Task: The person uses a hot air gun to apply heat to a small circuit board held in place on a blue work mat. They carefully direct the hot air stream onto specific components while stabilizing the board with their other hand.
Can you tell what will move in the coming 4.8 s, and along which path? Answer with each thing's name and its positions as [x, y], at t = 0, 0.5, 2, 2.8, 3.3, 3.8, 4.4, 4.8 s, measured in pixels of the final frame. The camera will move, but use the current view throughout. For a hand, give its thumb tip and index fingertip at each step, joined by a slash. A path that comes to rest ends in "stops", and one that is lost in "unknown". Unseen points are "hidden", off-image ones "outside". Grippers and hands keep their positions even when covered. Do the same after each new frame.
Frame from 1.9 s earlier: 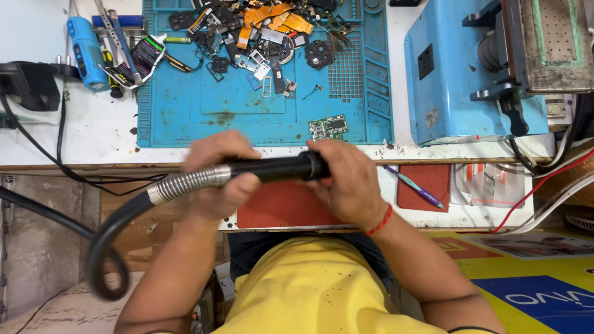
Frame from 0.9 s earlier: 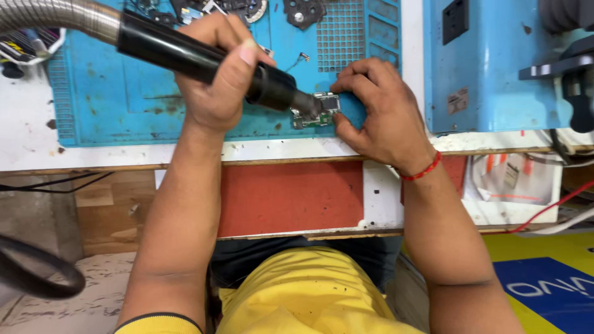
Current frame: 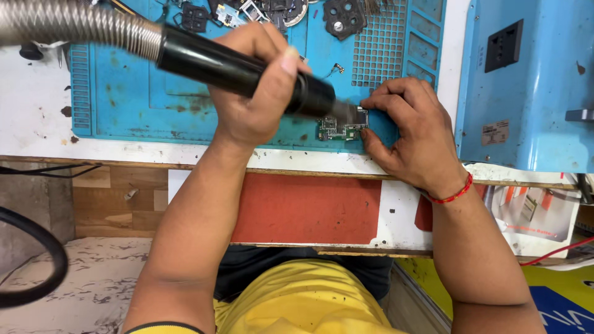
black hot air gun with hose: [234, 71] [231, 74] [236, 79] [223, 76] [240, 73] [238, 83] [230, 76] [233, 79]
right hand: [368, 133]/[369, 105] [366, 128]/[368, 100] [364, 126]/[366, 95] [368, 124]/[373, 96] [367, 123]/[372, 93] stops

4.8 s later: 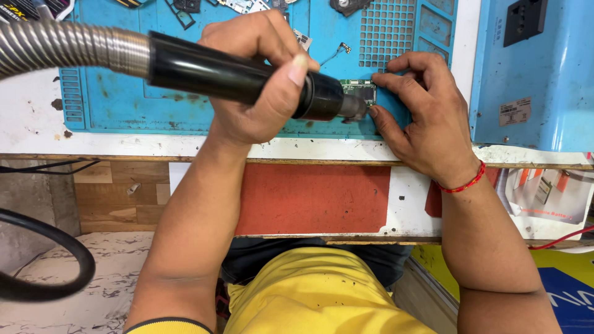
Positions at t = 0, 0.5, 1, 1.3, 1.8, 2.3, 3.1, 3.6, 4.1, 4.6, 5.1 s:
black hot air gun with hose: [232, 78] [238, 68] [217, 75] [231, 64] [243, 75] [228, 70] [309, 166] [212, 54] [237, 74] [235, 67] [243, 77]
left hand: [300, 53]/[281, 68] [300, 50]/[282, 67] [298, 46]/[281, 62] [284, 34]/[271, 56] [304, 56]/[282, 75] [296, 41]/[281, 56] [399, 182]/[393, 120] [277, 34]/[288, 49] [314, 52]/[309, 62] [310, 43]/[305, 60] [319, 52]/[310, 61]
right hand: [374, 111]/[378, 78] [376, 109]/[380, 82] [376, 111]/[378, 82] [374, 108]/[378, 80] [373, 108]/[377, 80] [375, 107]/[380, 80] [340, 171]/[379, 112] [376, 116]/[370, 78] [372, 113]/[372, 78] [374, 113]/[371, 79] [378, 113]/[377, 81]

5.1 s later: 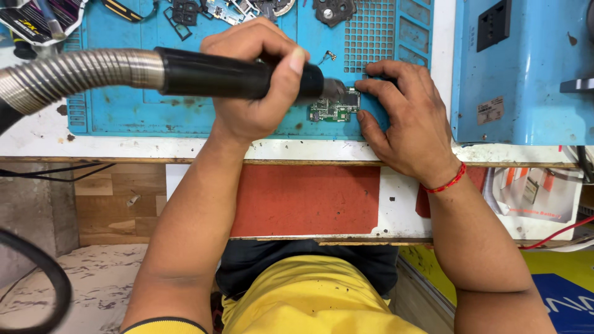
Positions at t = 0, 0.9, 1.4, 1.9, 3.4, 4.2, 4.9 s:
black hot air gun with hose: [232, 78] [234, 77] [241, 88] [231, 73] [230, 75] [237, 81] [222, 71]
left hand: [300, 54]/[294, 64] [303, 55]/[297, 63] [311, 76]/[307, 79] [301, 59]/[295, 69] [306, 63]/[301, 68] [308, 68]/[301, 74] [297, 51]/[291, 58]

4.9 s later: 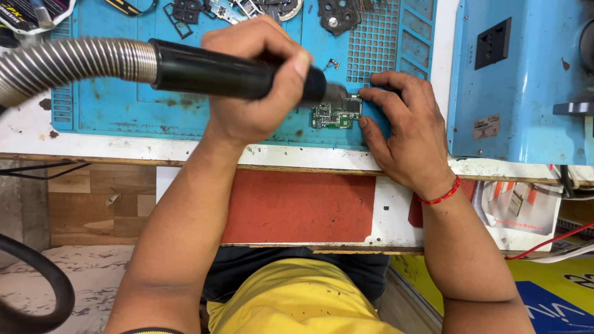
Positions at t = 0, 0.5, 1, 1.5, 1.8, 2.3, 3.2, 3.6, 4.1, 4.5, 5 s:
black hot air gun with hose: [227, 76] [229, 81] [228, 79] [236, 75] [238, 85] [245, 74] [224, 71] [237, 91] [235, 82] [230, 75] [224, 73]
left hand: [305, 61]/[298, 67] [307, 70]/[300, 79] [308, 75]/[301, 81] [307, 71]/[304, 76] [315, 78]/[310, 80] [315, 72]/[310, 78] [301, 63]/[296, 70] [319, 87]/[311, 88] [313, 82]/[306, 86] [307, 71]/[299, 82] [304, 58]/[299, 70]

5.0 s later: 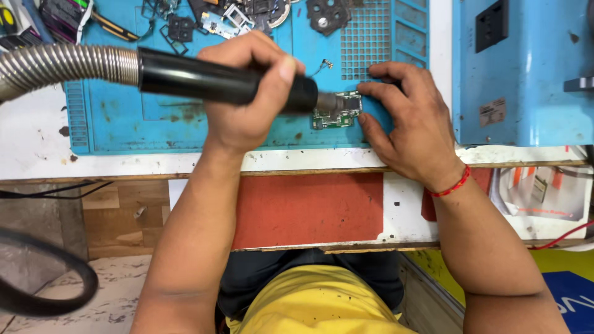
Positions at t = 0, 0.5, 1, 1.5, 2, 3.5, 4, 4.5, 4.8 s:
black hot air gun with hose: [215, 83] [215, 94] [223, 88] [224, 94] [222, 100] [221, 87] [224, 99] [223, 90] [234, 93]
left hand: [291, 59]/[289, 71] [298, 80]/[295, 79] [292, 74]/[287, 77] [299, 81]/[295, 82] [298, 75]/[292, 75] [293, 61]/[291, 65] [300, 76]/[295, 77] [297, 70]/[294, 70] [305, 72]/[301, 72]

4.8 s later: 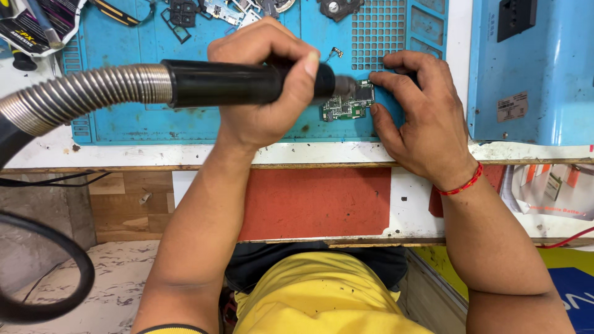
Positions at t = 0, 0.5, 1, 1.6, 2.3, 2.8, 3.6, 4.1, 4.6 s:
black hot air gun with hose: [238, 84] [231, 91] [231, 94] [236, 84] [229, 93] [232, 89] [235, 102] [230, 90] [232, 82]
left hand: [312, 63]/[308, 62] [311, 68]/[306, 68] [316, 70]/[311, 66] [311, 62]/[307, 62] [311, 76]/[306, 75] [310, 77]/[307, 76] [317, 85]/[315, 77] [309, 70]/[305, 68] [309, 74]/[306, 72]

